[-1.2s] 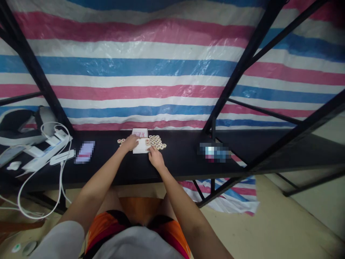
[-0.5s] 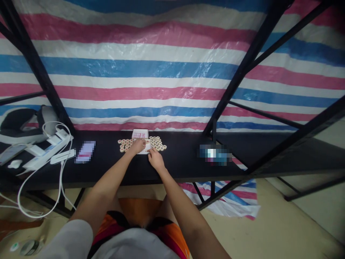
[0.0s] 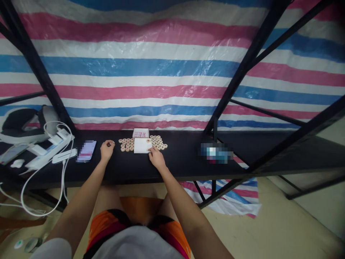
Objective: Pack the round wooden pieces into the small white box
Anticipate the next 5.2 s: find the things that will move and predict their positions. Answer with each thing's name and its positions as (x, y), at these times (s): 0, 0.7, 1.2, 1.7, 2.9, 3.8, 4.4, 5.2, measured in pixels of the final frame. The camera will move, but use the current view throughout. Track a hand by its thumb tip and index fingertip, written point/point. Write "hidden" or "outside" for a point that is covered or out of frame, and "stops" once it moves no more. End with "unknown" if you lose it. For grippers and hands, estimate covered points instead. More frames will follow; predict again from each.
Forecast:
round wooden piece with red marking: (109, 144) (114, 146) (117, 146) (118, 145) stops
round wooden piece with red marking: (148, 141) (148, 141) (148, 141) (148, 141) (148, 141) (148, 141) (147, 144) (108, 146)
left hand: (113, 143)/(113, 142) (118, 146)/(117, 146) (120, 147)/(119, 144) (120, 147)/(120, 144) (119, 148)/(121, 146) (141, 149)/(142, 147) (147, 150)/(147, 150) (113, 146)/(112, 145)

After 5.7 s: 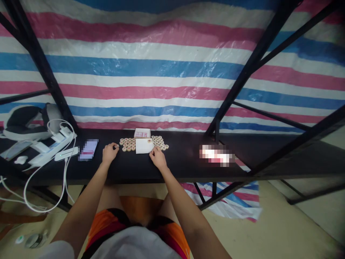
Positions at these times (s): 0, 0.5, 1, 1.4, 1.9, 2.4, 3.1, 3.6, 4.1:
round wooden piece with red marking: (114, 147) (115, 148) (118, 148) (119, 147) (121, 148) hidden hidden hidden hidden
left hand: (117, 147)/(117, 147) (118, 148)/(119, 147) (120, 149)/(122, 146) (122, 147)/(122, 146) (126, 152)/(126, 150) (126, 151)/(126, 151) (129, 146)/(130, 147) (150, 143)/(154, 142) (147, 144)/(149, 143)

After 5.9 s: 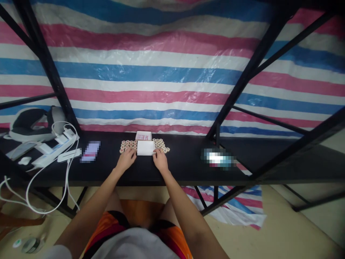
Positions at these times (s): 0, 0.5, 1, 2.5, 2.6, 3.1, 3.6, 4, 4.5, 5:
left hand: (135, 154)/(137, 151) (140, 156)/(144, 153) stops

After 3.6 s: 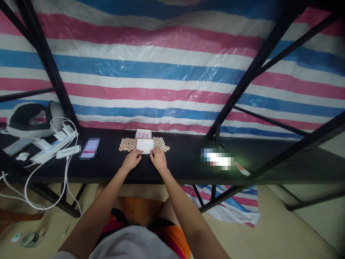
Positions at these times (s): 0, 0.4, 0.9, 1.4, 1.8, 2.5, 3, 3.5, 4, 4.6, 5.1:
round wooden piece with dark marking: hidden hidden hidden (159, 149) (150, 151) (148, 150) (148, 151) stops
round wooden piece with dark marking: hidden hidden hidden hidden hidden hidden hidden hidden hidden (158, 150) (149, 150)
right hand: (152, 153)/(151, 152) (151, 153)/(151, 153) (158, 153)/(159, 148) (158, 153)/(158, 151) (150, 153)/(148, 152) (147, 151)/(145, 151) (147, 153)/(146, 152) (157, 151)/(156, 147) (159, 153)/(158, 149) (160, 153)/(158, 150) (150, 151)/(148, 151)

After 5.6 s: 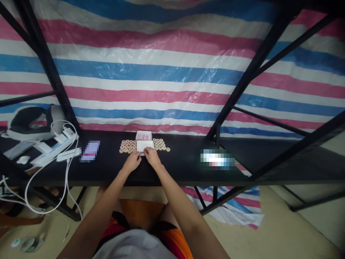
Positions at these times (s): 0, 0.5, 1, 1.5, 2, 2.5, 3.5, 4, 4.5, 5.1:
right hand: (146, 152)/(143, 151) (144, 155)/(142, 154) (156, 153)/(154, 148) (160, 155)/(159, 149) (160, 154)/(159, 150) (160, 155)/(160, 153) stops

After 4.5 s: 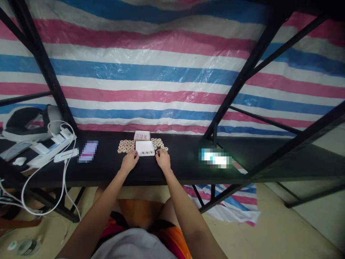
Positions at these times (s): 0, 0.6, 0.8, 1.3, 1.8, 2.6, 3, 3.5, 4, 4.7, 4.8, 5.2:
round wooden piece with dark marking: hidden hidden hidden (159, 152) (158, 151) (143, 151) (140, 152) stops
right hand: (158, 154)/(157, 152) (159, 154)/(157, 152) (159, 154)/(157, 152) (158, 154)/(157, 152) (158, 154)/(157, 152) (144, 152)/(143, 151) (140, 154)/(139, 155) (158, 150)/(155, 145) (158, 153)/(157, 148) (160, 153)/(160, 149) (160, 153)/(160, 149) (163, 153)/(163, 150)

